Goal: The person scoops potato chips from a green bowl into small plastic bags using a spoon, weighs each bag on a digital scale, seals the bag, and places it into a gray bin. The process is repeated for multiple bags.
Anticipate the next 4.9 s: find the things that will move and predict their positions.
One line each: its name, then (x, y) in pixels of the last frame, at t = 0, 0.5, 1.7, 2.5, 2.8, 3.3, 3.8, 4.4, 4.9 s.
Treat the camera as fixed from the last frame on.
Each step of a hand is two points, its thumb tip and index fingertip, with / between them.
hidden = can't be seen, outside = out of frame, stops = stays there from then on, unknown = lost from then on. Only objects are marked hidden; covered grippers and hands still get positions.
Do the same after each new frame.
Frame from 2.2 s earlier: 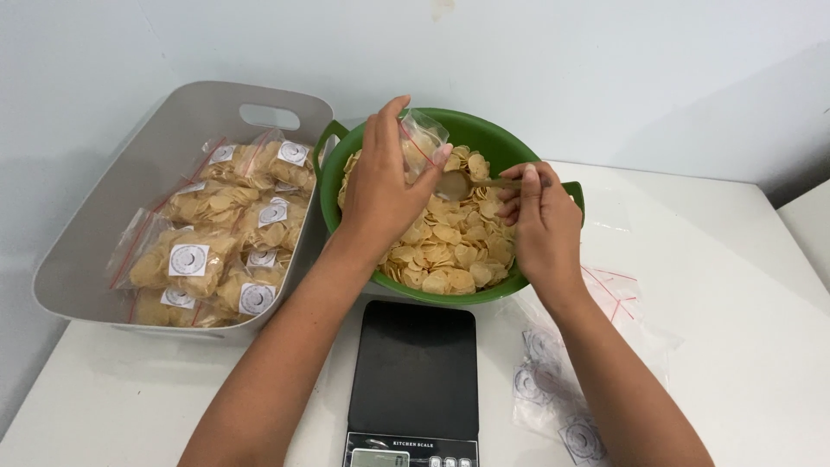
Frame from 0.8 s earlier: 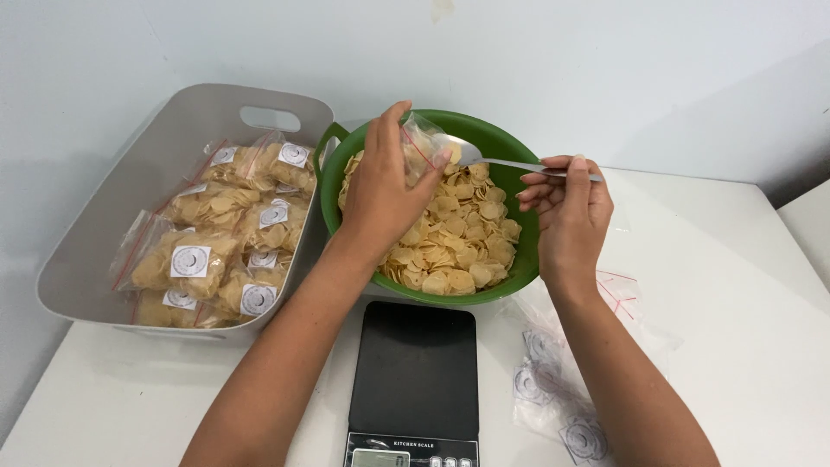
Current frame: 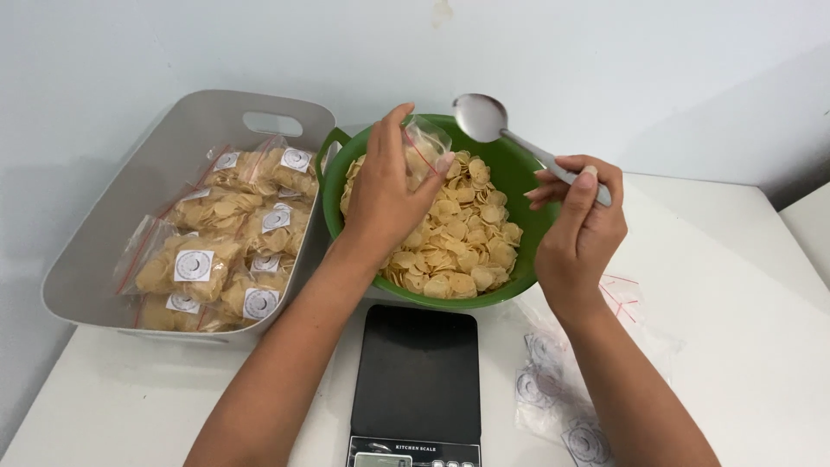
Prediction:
metal spoon: (528, 147) (478, 227) stops
small clear zip bag of chips: (421, 156) (415, 175) (452, 312) (432, 351) (431, 355) (430, 360) (430, 354) stops
left hand: (448, 166)/(411, 101) (410, 140)/(419, 86) (447, 358)/(442, 320) (430, 376)/(429, 363) (429, 381)/(424, 360) (415, 359)/(407, 324) (377, 327)/(383, 298) (373, 329)/(383, 302) (377, 336)/(389, 306)
right hand: (595, 178)/(563, 166) (481, 217)/(495, 236) (477, 327)/(476, 337) (437, 358)/(446, 346) (439, 354)/(447, 345) (443, 359)/(455, 349) (481, 349)/(470, 318) (488, 344)/(472, 316) (490, 344)/(476, 316)

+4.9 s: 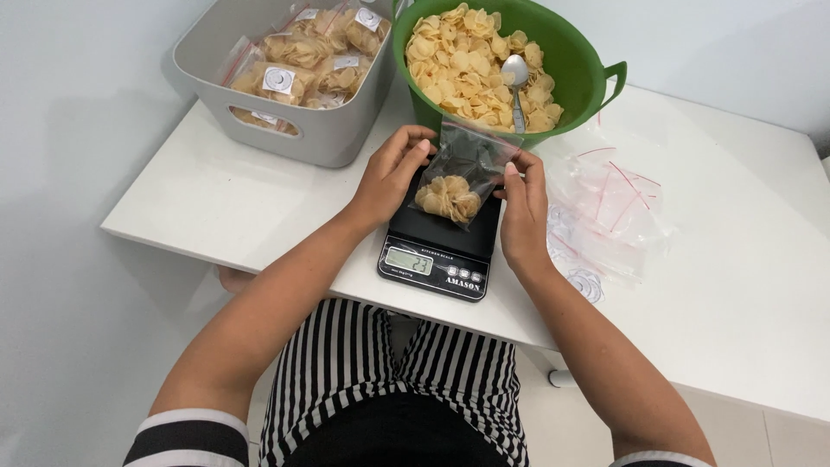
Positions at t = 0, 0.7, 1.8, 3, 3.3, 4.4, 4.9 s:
small white paper logo label: hidden hidden hidden hidden hidden (579, 273) (555, 202)
left hand: (422, 141)/(433, 134) (441, 166)/(441, 153) (411, 137)/(420, 145) (423, 144)/(419, 139) (434, 151)/(422, 128) (429, 133)/(430, 138) (465, 183)/(450, 181)
right hand: (514, 167)/(505, 153) (491, 171)/(491, 163) (508, 163)/(504, 150) (515, 160)/(505, 151) (543, 147)/(518, 162) (592, 279)/(587, 259) (566, 212)/(558, 212)

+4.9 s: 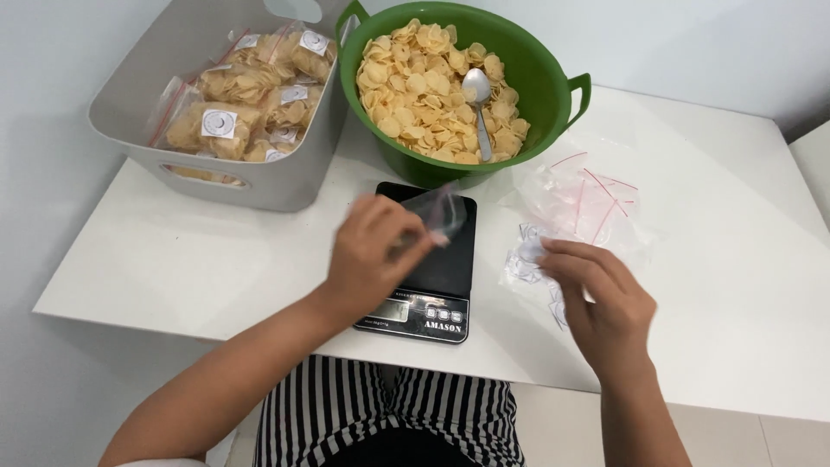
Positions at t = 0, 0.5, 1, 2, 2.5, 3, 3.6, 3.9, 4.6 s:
small clear zip bag of chips: (421, 223) (433, 252) (434, 260) (443, 229) (433, 222) (432, 215) (430, 215) (427, 225) (415, 229)
small white paper logo label: (534, 252) (499, 250) (486, 259) (456, 216) (452, 207) (431, 223) (423, 236) (422, 249) (416, 243)
left hand: (437, 235)/(420, 235) (457, 282)/(448, 233) (462, 294)/(480, 208) (459, 282)/(447, 161) (435, 257)/(432, 175) (439, 259)/(432, 176) (435, 246)/(418, 167) (430, 283)/(401, 150) (428, 277)/(431, 210)
right hand: (547, 262)/(539, 264) (505, 256)/(516, 235) (493, 262)/(493, 246) (465, 223)/(476, 166) (456, 219)/(462, 208) (437, 233)/(440, 211) (442, 234)/(433, 233) (448, 232)/(436, 243) (461, 238)/(446, 247)

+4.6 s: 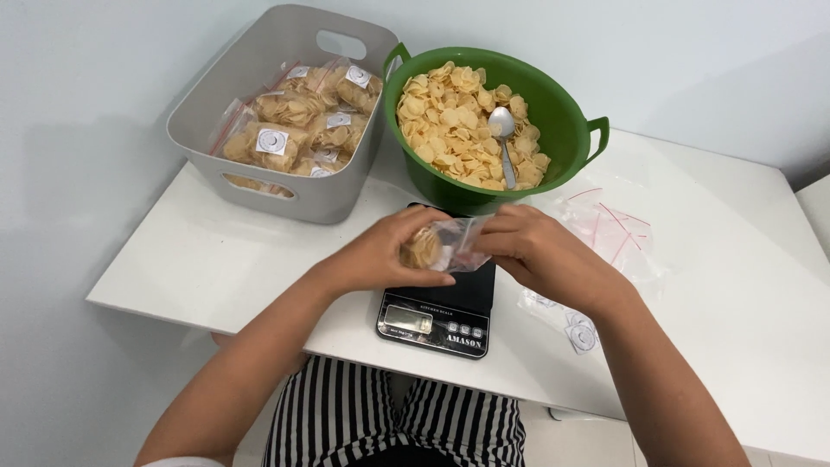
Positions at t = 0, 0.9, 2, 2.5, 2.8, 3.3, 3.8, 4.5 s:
metal spoon: (503, 147) (503, 147) (537, 100) (521, 118) (509, 123) (534, 100) (533, 89) (532, 123)
small clear zip bag of chips: (441, 246) (440, 226) (440, 112) (438, 113) (435, 113) (438, 112) stops
left hand: (451, 290)/(456, 230) (456, 269)/(453, 200) (467, 145)/(450, 93) (461, 131)/(438, 93) (460, 133)/(434, 96) (463, 132)/(436, 96) (473, 133)/(449, 89) (465, 135)/(443, 92)
right hand: (484, 256)/(470, 264) (508, 210)/(484, 209) (565, 101)/(577, 80) (578, 83)/(542, 109) (562, 96)/(528, 112) (598, 83)/(560, 92) (603, 54)/(554, 79) (584, 86)/(549, 113)

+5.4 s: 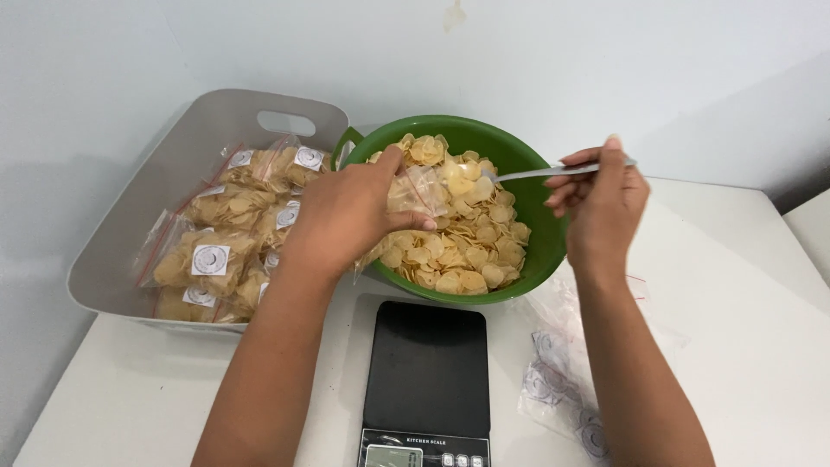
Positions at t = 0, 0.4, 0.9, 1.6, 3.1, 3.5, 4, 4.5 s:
metal spoon: (537, 173) (498, 186) (507, 177) (476, 204) (535, 156) (476, 200) (474, 185) (529, 169)
left hand: (434, 230)/(396, 181) (443, 253)/(413, 189) (436, 238)/(407, 180) (437, 228)/(404, 180) (435, 224)/(399, 179) stops
right hand: (618, 143)/(567, 162) (573, 155)/(522, 171) (602, 152)/(546, 160) (535, 167)/(501, 189) (633, 135)/(572, 144) (525, 171)/(493, 187) (530, 167)/(498, 175) (616, 141)/(561, 155)

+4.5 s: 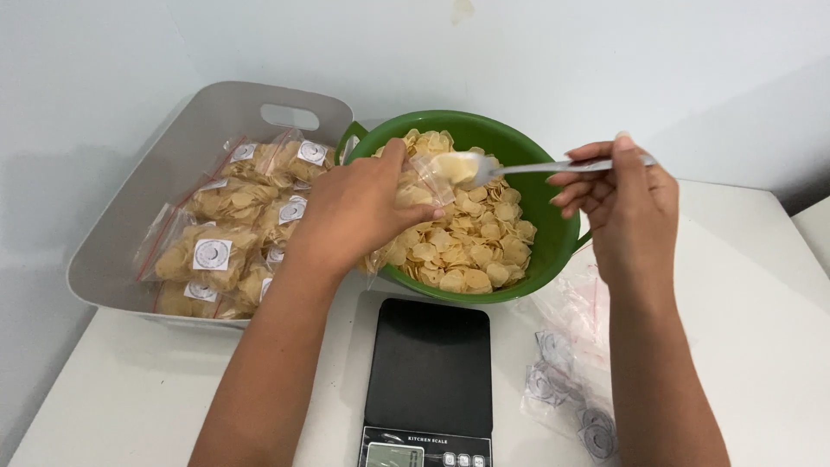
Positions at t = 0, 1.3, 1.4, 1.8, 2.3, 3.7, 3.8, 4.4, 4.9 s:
metal spoon: (537, 167) (478, 195) (478, 191) (534, 164) (502, 180) hidden hidden (487, 250) (487, 250)
small clear zip bag of chips: (411, 198) (407, 201) (406, 200) (412, 201) (411, 205) (485, 238) (482, 237) (457, 326) (439, 395)
small white paper logo label: hidden hidden hidden hidden hidden (501, 288) (500, 289) (453, 375) (422, 427)
left hand: (439, 221)/(401, 176) (437, 221)/(397, 179) (438, 220)/(396, 177) (438, 219)/(398, 178) (448, 227)/(410, 176) (501, 191)/(544, 191) (544, 269)/(527, 164) (457, 371)/(438, 287) (436, 396)/(455, 368)
right hand: (628, 140)/(571, 154) (530, 175)/(496, 184) (535, 172)/(500, 177) (608, 146)/(561, 152) (584, 158)/(523, 165) (456, 299)/(478, 182) (451, 283)/(467, 203) (458, 345)/(454, 303) (454, 388)/(474, 385)

